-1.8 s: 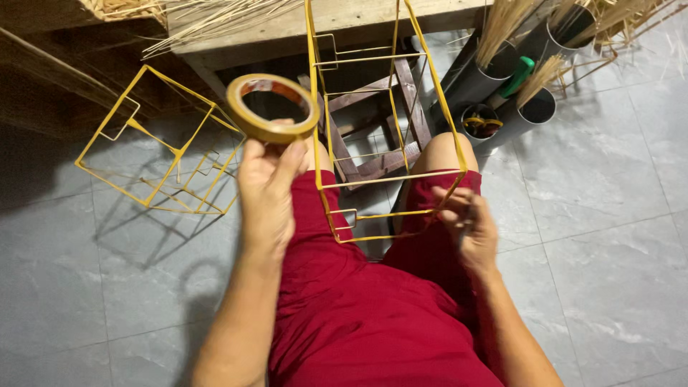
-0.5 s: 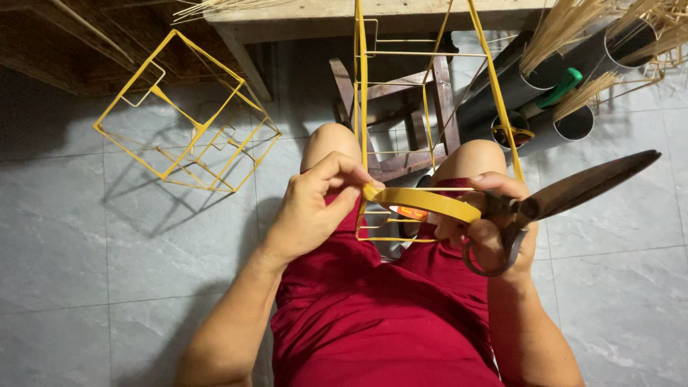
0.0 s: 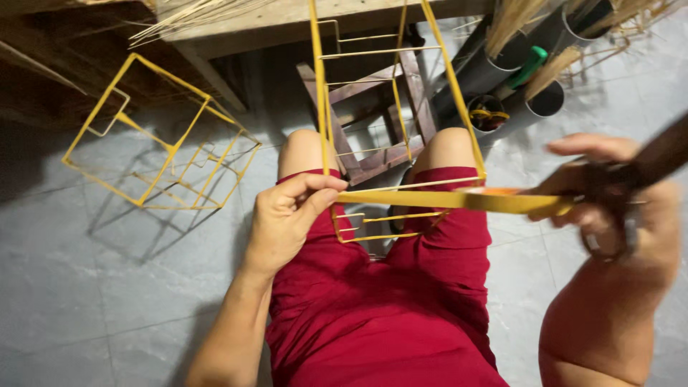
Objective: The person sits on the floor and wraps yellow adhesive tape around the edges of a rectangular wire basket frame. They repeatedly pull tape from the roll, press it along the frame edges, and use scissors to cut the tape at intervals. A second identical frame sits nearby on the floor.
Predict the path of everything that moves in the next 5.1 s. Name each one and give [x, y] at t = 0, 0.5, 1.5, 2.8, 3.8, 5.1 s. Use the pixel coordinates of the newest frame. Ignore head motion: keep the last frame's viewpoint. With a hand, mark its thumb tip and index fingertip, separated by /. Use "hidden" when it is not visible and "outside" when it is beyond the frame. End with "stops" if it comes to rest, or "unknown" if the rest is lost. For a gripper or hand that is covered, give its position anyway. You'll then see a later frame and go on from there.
yellow tape roll: [521, 201] [529, 175] [500, 179] [533, 163] [554, 171] [276, 13]
large dark metal scissors: [634, 177] [604, 173] [573, 177] [536, 268] [496, 236] [528, 153]
yellow-taped rectangular wire basket frame: [389, 124] [396, 121] [394, 120] [396, 118] [398, 120] [403, 113]
left hand: [332, 193]/[339, 185] [342, 188]/[350, 179] [466, 194]/[472, 164] [489, 173]/[510, 162] [495, 176]/[517, 164] [294, 12]/[284, 14]
right hand: [560, 206]/[569, 140] [541, 187]/[569, 141] [525, 189]/[539, 151] [512, 287]/[507, 238] [475, 250]/[470, 219] [491, 173]/[487, 130]

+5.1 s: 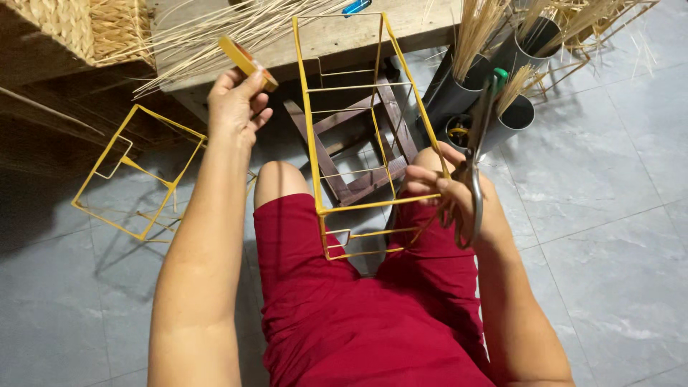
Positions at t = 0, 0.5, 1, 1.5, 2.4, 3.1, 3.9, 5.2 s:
yellow tape roll: [248, 62] [256, 78] [236, 111] [268, 128] [284, 230] [386, 324] [411, 275] [488, 228]
large dark metal scissors: [475, 159] [422, 95] [430, 136] [415, 235] [484, 247] [489, 323] [506, 267] [568, 229]
yellow-taped rectangular wire basket frame: [365, 134] [360, 142] [341, 125] [359, 129] [366, 153] [345, 183] [354, 171] [371, 172]
left hand: [263, 60]/[256, 62] [276, 81]/[269, 80] [254, 118]/[246, 109] [285, 150]/[279, 141] [285, 261]/[283, 245] [297, 327]/[296, 309] [310, 273]/[303, 260] [331, 276]/[329, 253]
right hand: [443, 179]/[440, 143] [382, 86]/[377, 71] [386, 157]/[389, 107] [397, 231]/[396, 223] [449, 246]/[460, 236] [441, 355]/[426, 301] [459, 292]/[460, 244] [513, 244]/[526, 211]

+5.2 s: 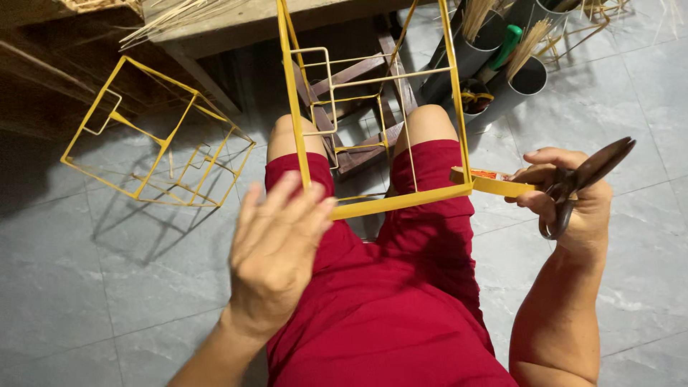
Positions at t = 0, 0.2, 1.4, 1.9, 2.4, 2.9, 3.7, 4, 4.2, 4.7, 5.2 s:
yellow tape roll: [495, 182] [493, 181] [531, 195] [510, 186] [528, 177] [549, 159] [188, 52] [182, 114] [170, 126] [199, 136] [175, 187]
large dark metal scissors: [581, 180] [578, 177] [586, 191] [601, 196] [483, 253] [470, 222] [499, 177] [516, 212] [520, 229] [467, 222] [475, 232]
yellow-taped rectangular wire basket frame: [374, 105] [373, 106] [379, 94] [362, 96] [366, 96] [364, 96] [361, 107] [366, 123] [351, 130] [359, 138] [374, 146]
left hand: [328, 220]/[327, 194] [349, 213]/[347, 201] [507, 188]/[503, 174] [487, 175]/[493, 166] [481, 186]/[497, 168] [507, 173]/[523, 150] [220, 126]/[202, 103] [205, 173]/[193, 154] [199, 184]/[184, 166] [226, 188]/[213, 169] [207, 251]/[190, 224]
right hand: [520, 197]/[537, 162] [519, 195]/[536, 161] [527, 202]/[555, 162] [533, 204]/[582, 169] [469, 294]/[455, 246] [451, 242]/[444, 226] [452, 189]/[461, 146] [456, 221]/[472, 175] [455, 227]/[478, 187] [435, 227]/[444, 203] [433, 248]/[443, 223]

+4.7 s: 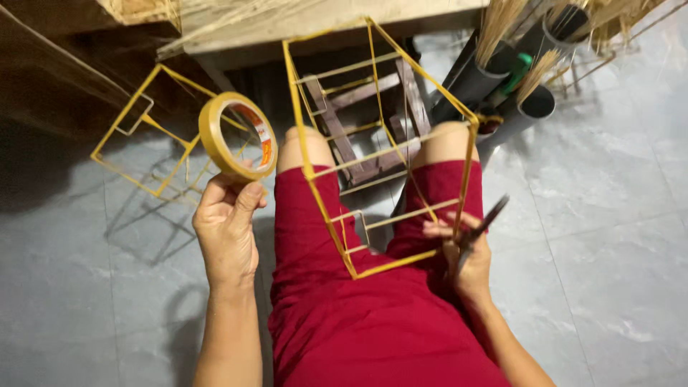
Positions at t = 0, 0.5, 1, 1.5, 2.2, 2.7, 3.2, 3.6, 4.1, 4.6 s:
yellow tape roll: [239, 135] [215, 179] [402, 303] [420, 255] [429, 233] [519, 201] [487, 191] [488, 194] [494, 196] [506, 203]
large dark metal scissors: [478, 233] [486, 243] [564, 286] [516, 261] [523, 231] [594, 213] [552, 192] [551, 191] [551, 190] [570, 200]
yellow-taped rectangular wire basket frame: [378, 148] [393, 156] [390, 165] [390, 165] [396, 156] stops
left hand: [258, 184]/[247, 167] [238, 240]/[224, 214] [344, 347]/[362, 321] [355, 228]/[349, 221] [367, 222]/[363, 215] [368, 213]/[362, 211] [370, 228]/[371, 211] [420, 216]/[448, 184] [463, 214]/[460, 197] [471, 219]/[470, 211]
right hand: [446, 237]/[456, 214] [444, 257]/[455, 234] [506, 284]/[521, 250] [466, 284]/[464, 239] [474, 254]/[476, 209] [537, 222]/[561, 187] [505, 202]/[523, 168] [505, 200]/[522, 170] [507, 202]/[522, 171] [524, 209]/[543, 179]

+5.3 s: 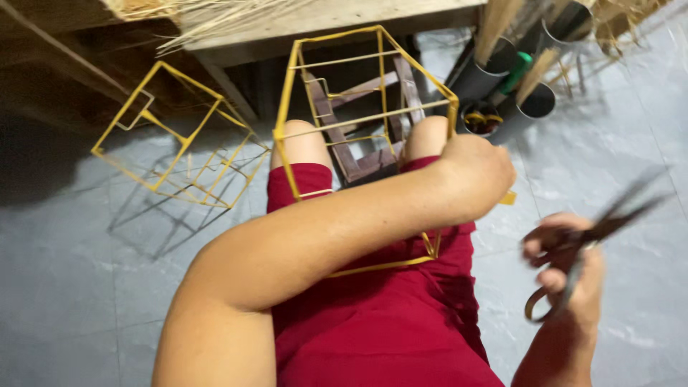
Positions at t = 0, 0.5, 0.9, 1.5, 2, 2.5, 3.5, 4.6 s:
yellow tape roll: [503, 198] [508, 194] [511, 191] [388, 54] [171, 194] [194, 211] [256, 182] [385, 200]
large dark metal scissors: [589, 236] [474, 269] [475, 259] [478, 214] [504, 153] [481, 77] [498, 148] [449, 189]
yellow-taped rectangular wire basket frame: [363, 148] [366, 151] [365, 151] [368, 160] [372, 159] [363, 158] [372, 99] [374, 107]
left hand: [481, 187]/[485, 182] [490, 181]/[492, 177] [491, 178]/[491, 173] [356, 143]/[343, 92] [177, 238]/[158, 217] [198, 246]/[183, 229] [250, 224]/[243, 203] [322, 185]/[317, 172]
right hand: [541, 281]/[547, 223] [455, 288]/[448, 246] [453, 272]/[448, 241] [450, 202]/[463, 191] [473, 159]/[472, 128] [440, 97]/[450, 81] [460, 155]/[471, 146] [415, 215]/[415, 183]

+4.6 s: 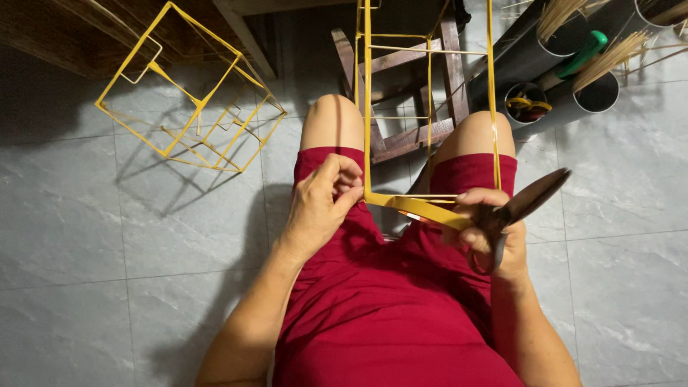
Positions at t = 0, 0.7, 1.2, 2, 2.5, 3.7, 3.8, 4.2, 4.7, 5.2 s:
yellow tape roll: [430, 213] [545, 206] [517, 189] [507, 192] [516, 193] [540, 187] [545, 199] [552, 198] [591, 43] [328, 32]
large dark metal scissors: [511, 213] [599, 216] [555, 201] [551, 201] [562, 207] [519, 287] [509, 282] [500, 255] [574, 231] [514, 186]
yellow-taped rectangular wire basket frame: [428, 97] [421, 100] [432, 96] [430, 93] [423, 86] [428, 86] [429, 86] [428, 84] [448, 96] [436, 85]
left hand: [359, 187]/[355, 172] [365, 193]/[361, 180] [378, 192]/[377, 172] [463, 212]/[478, 188] [496, 204]/[484, 200] [501, 196]/[518, 184] [502, 198]/[519, 188] [503, 196]/[525, 186] [560, 80]/[573, 53] [334, 92]/[327, 74]
right hand: [464, 236]/[467, 197] [559, 224]/[572, 185] [523, 207]/[544, 174] [516, 209]/[536, 182] [525, 212]/[547, 186] [504, 308]/[490, 283] [492, 298]/[481, 279] [481, 254]/[472, 240] [534, 224]/[547, 222] [482, 183]/[493, 169]

